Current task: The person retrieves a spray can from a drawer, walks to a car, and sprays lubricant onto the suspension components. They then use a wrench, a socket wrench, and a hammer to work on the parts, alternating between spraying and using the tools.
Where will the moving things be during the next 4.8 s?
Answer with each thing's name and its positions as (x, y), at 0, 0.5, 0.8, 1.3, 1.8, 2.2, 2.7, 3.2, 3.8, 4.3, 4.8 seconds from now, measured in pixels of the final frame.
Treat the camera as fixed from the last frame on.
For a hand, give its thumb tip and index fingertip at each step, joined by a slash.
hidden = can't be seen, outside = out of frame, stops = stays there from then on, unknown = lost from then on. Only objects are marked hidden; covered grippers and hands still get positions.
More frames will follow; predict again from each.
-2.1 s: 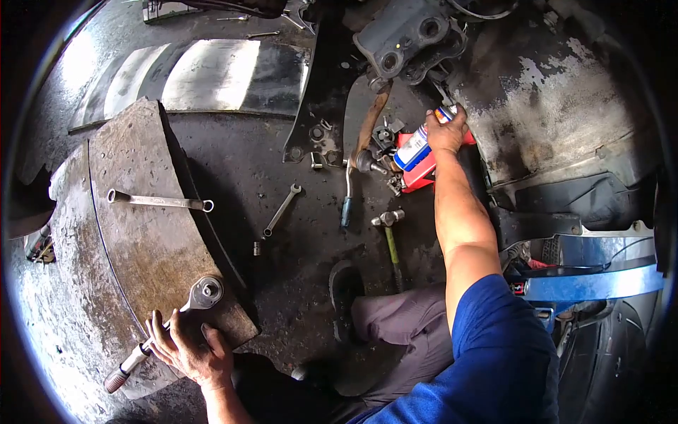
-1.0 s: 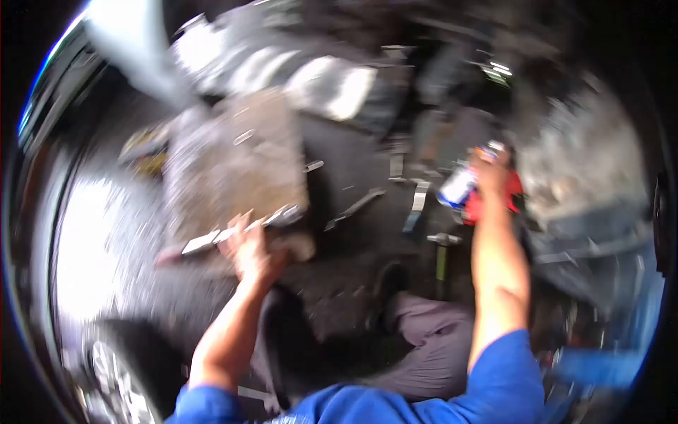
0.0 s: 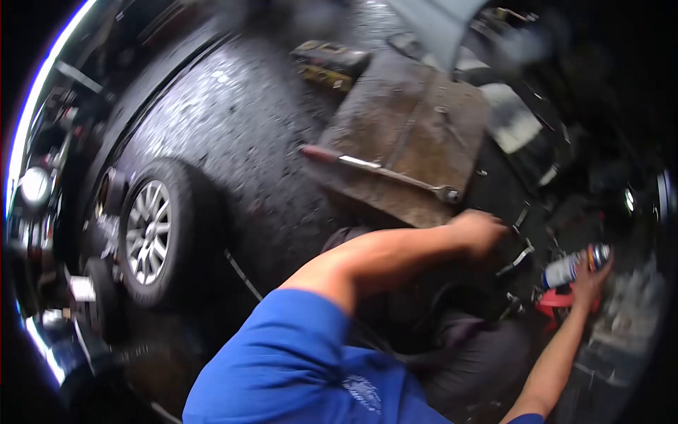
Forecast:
blue and white aerosol spray can: (573, 267) (476, 143) (461, 132) stops
ratchet wrench with teal handle: (516, 262) (516, 262) (516, 262) (516, 262) (516, 262) (525, 261) (566, 244) (573, 254) (585, 248) (584, 266) (586, 273)
left hand: (489, 253)/(498, 234) (425, 191)/(415, 165) (425, 190)/(411, 165) (424, 190)/(412, 166) (420, 189)/(413, 165) (420, 190)/(415, 164) (424, 191)/(420, 164) (561, 210)/(566, 181) (566, 217)/(569, 178) (563, 212)/(566, 177) (563, 211)/(561, 174)
right hand: (589, 248)/(611, 244) (478, 141)/(511, 107) (461, 133)/(499, 94) (505, 249)/(514, 234) (509, 279)/(519, 282) (510, 265)/(519, 266) (562, 240)/(561, 239) (585, 250)/(580, 246) (593, 245)/(594, 244) (594, 255)/(592, 255) (589, 263)/(586, 261)

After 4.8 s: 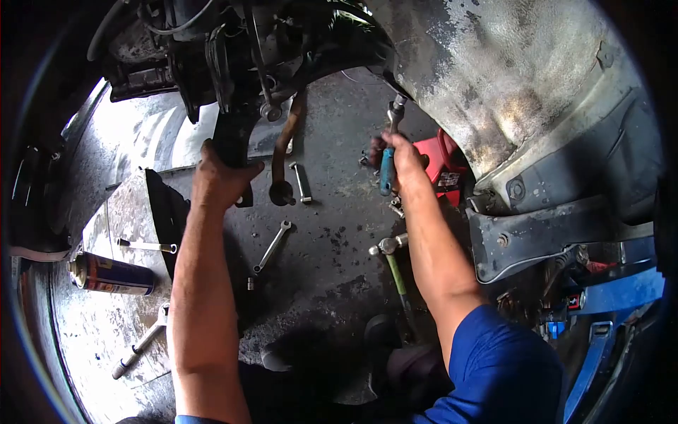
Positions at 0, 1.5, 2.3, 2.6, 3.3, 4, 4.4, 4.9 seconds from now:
ratchet wrench with teal handle: (391, 147) (348, 114) (351, 117) (376, 168) (357, 143) (334, 116) (349, 157) (332, 116)
left hand: (256, 164)/(212, 142) (251, 161)/(214, 147) (251, 162)/(214, 148) (251, 162)/(221, 153) (252, 162)/(219, 148) stops
right hand: (385, 131)/(382, 133) (327, 113)/(330, 114) (329, 115)/(332, 116) (388, 156)/(392, 162) (351, 138)/(350, 142) (325, 109)/(325, 110) (376, 151)/(378, 157) (326, 109)/(325, 113)

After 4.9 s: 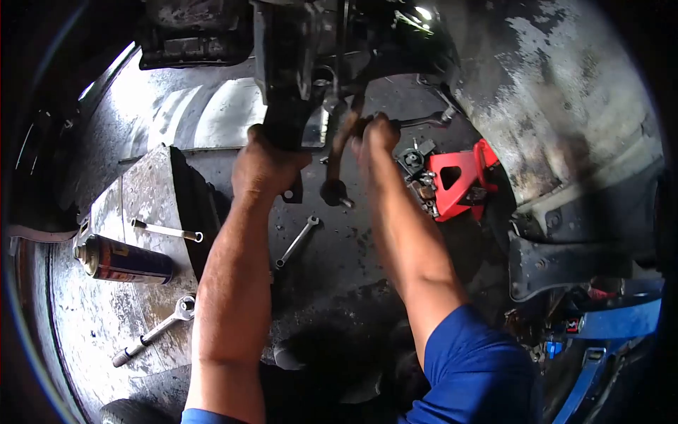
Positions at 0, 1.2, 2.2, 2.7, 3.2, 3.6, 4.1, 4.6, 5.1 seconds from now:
ratchet wrench with teal handle: (403, 123) (418, 143) (414, 142) (403, 123) (403, 124) (452, 165) (411, 133) (402, 121) (421, 143)
right hand: (379, 110)/(377, 114) (395, 139)/(394, 141) (390, 140)/(393, 138) (377, 111)/(377, 116) (381, 113)/(389, 119) (454, 175)/(442, 166) (384, 127)/(387, 126) (379, 104)/(388, 114) (401, 148)/(403, 145)

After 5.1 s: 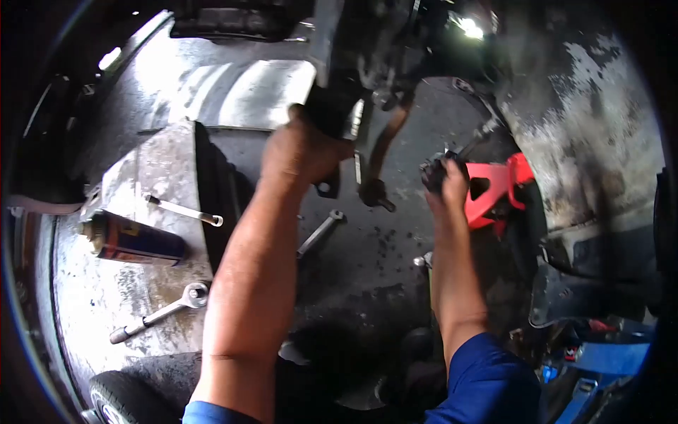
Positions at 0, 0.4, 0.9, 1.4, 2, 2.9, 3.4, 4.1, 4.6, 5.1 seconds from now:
blue and white aerosol spray can: (136, 241) (136, 241) (136, 241) (136, 241) (136, 241) (136, 241) (136, 241) (136, 241) (126, 234) (163, 167)
ratchet wrench with teal handle: (462, 152) (458, 142) (445, 124) (447, 126) (446, 119) (447, 153) (390, 224) hidden hidden (363, 236)
left hand: (342, 147)/(298, 118) (342, 150)/(298, 118) (343, 147)/(308, 122) (346, 149)/(309, 125) (343, 148)/(299, 118) (347, 160)/(320, 164) (337, 163)/(307, 146) (323, 148)/(286, 119) (341, 154)/(297, 123) (342, 150)/(296, 123)
right hand: (441, 154)/(443, 150) (433, 137)/(433, 138) (425, 111)/(431, 117) (419, 112)/(434, 120) (421, 101)/(434, 111) (416, 138)/(412, 142) (369, 224)/(376, 230) (235, 317)/(208, 243) (116, 266)/(82, 203) unknown

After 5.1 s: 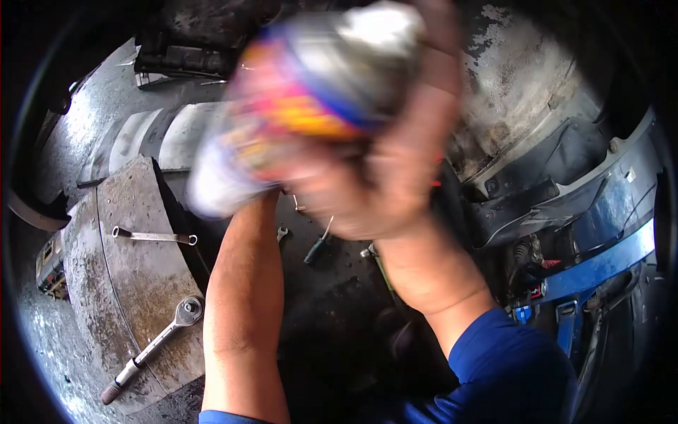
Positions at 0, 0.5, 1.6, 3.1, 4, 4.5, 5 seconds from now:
blue and white aerosol spray can: (302, 106) (385, 167) (394, 165) stops
right hand: (278, 134)/outside (387, 131)/(414, 110) (390, 132)/(412, 115) (393, 132)/(414, 119) (392, 132)/(410, 117) stops

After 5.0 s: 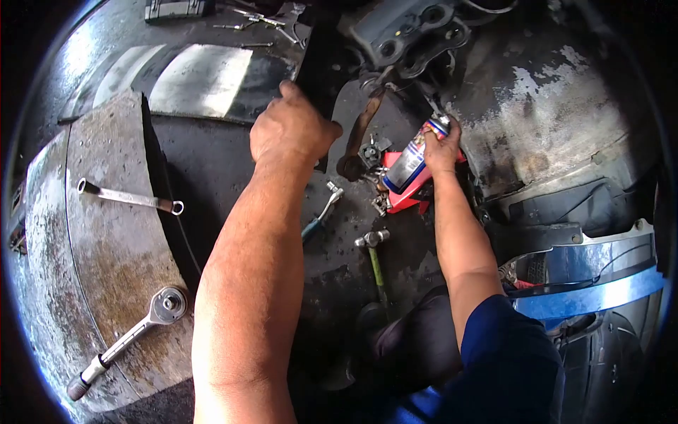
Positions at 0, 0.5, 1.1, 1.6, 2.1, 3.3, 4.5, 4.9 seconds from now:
blue and white aerosol spray can: (415, 156) (414, 119) (409, 113) (405, 116) (408, 115) (413, 107) stops
right hand: (427, 125)/(447, 115) (429, 86)/(455, 78) (426, 75)/(455, 76) (414, 81)/(450, 72) (410, 80)/(443, 68) (416, 74)/(436, 63) stops

